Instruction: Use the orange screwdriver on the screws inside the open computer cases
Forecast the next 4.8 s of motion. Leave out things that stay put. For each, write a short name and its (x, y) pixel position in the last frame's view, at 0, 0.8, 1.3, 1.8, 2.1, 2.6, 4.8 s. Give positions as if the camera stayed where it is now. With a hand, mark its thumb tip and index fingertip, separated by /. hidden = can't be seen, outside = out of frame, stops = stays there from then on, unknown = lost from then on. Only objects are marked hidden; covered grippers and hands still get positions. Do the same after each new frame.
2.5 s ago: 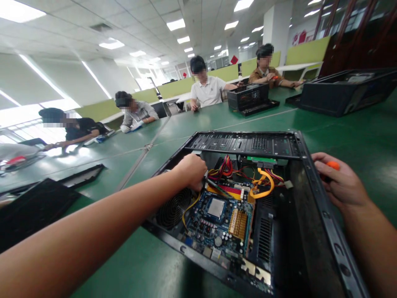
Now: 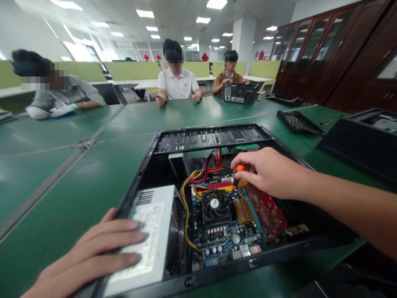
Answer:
orange and black screwdriver: (239, 172) (234, 178) (242, 189) (240, 192) (220, 184) (192, 211) hidden
right hand: (238, 175)/(234, 175) (236, 180)/(226, 177) (245, 189)/(233, 186) (241, 195)/(236, 189) (227, 189)/(213, 182) (196, 209)/(186, 206) unknown

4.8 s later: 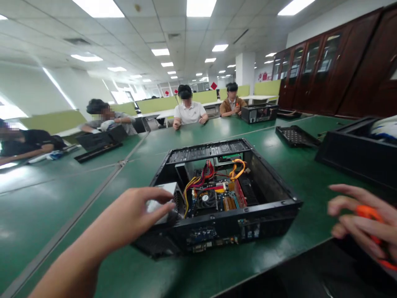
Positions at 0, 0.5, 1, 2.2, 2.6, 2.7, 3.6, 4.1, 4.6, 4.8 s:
orange and black screwdriver: hidden (289, 206) (184, 212) (219, 223) stops
black computer case with silver power supply: (217, 203) (212, 204) (107, 219) (3, 236) stops
left hand: (174, 208)/(175, 202) (206, 207)/(200, 190) (148, 193)/(146, 178) (202, 225)/(213, 208) (198, 221)/(201, 203) (197, 215)/(199, 213) (198, 219)/(202, 213) (198, 220)/(202, 213) stops

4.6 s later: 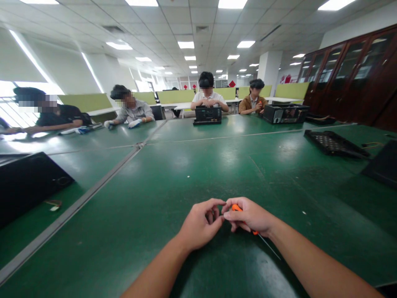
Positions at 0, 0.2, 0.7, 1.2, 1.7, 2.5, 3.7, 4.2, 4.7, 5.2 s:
orange and black screwdriver: (246, 221) (246, 221) (245, 221) (245, 225) (228, 210) (221, 208) (219, 208) (220, 210) stops
left hand: (223, 217)/(227, 208) (225, 217)/(227, 208) (224, 215)/(227, 207) (228, 223)/(235, 214) (226, 211)/(223, 209) (219, 212)/(219, 207) (221, 213)/(220, 207) stops
right hand: (224, 216)/(223, 215) (223, 216)/(223, 215) (224, 217)/(223, 215) (223, 226)/(217, 204) (224, 217)/(218, 198) (230, 206)/(230, 210) (233, 208)/(231, 209) (233, 212)/(232, 212) (234, 212)/(233, 213) (234, 214)/(233, 215)

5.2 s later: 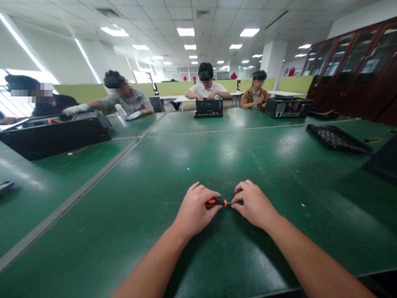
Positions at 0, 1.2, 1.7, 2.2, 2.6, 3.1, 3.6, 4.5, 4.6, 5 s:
orange and black screwdriver: (220, 203) (218, 203) (219, 203) (218, 204) (218, 204) (217, 203) (235, 190) outside outside (359, 224)
black computer case with yellow-labelled power supply: (384, 161) (384, 161) (384, 161) (384, 161) (384, 161) (384, 161) (384, 161) (288, 174) (274, 183) (222, 194)
left hand: (219, 207)/(221, 199) (219, 207)/(222, 203) (219, 207)/(222, 203) (218, 209)/(222, 205) (218, 206)/(220, 196) (217, 208)/(220, 198) (244, 207)/(222, 172) (258, 156)/(244, 164) (234, 159)/(222, 168) (225, 162)/(221, 158)
right hand: (233, 205)/(232, 206) (232, 202)/(230, 203) (232, 206)/(230, 206) (231, 201)/(229, 201) (230, 208)/(228, 209) (230, 207)/(230, 207) (233, 213)/(231, 178) outside outside (357, 199)/(330, 188)

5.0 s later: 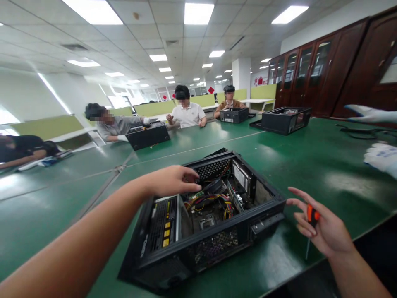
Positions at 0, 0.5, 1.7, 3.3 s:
orange and black screwdriver: (311, 219) (307, 225) (308, 222) (208, 174)
black computer case with yellow-labelled power supply: (202, 219) (207, 218) (217, 228) (198, 217)
round CPU cooler fan with shiny sticker: (214, 187) (215, 184) (212, 225) (205, 224)
left hand: (200, 189)/(199, 183) (221, 187)/(218, 183) (212, 236)/(214, 215) (142, 231)/(153, 223)
right hand: (305, 199)/(290, 191) (300, 207)/(286, 203) (298, 223)/(292, 215) (210, 173)/(203, 170)

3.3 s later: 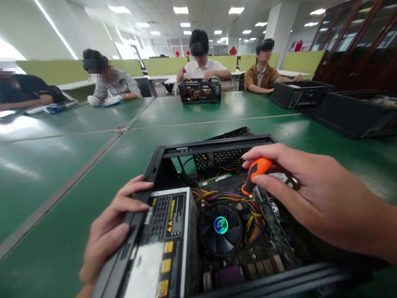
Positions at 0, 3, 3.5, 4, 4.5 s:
orange and black screwdriver: (254, 175) (217, 233) (204, 239) (213, 189) (202, 187)
right hand: (259, 175)/(242, 163) (228, 244)/(201, 219) (213, 250)/(190, 230) (214, 200)/(198, 183) (205, 190)/(192, 181)

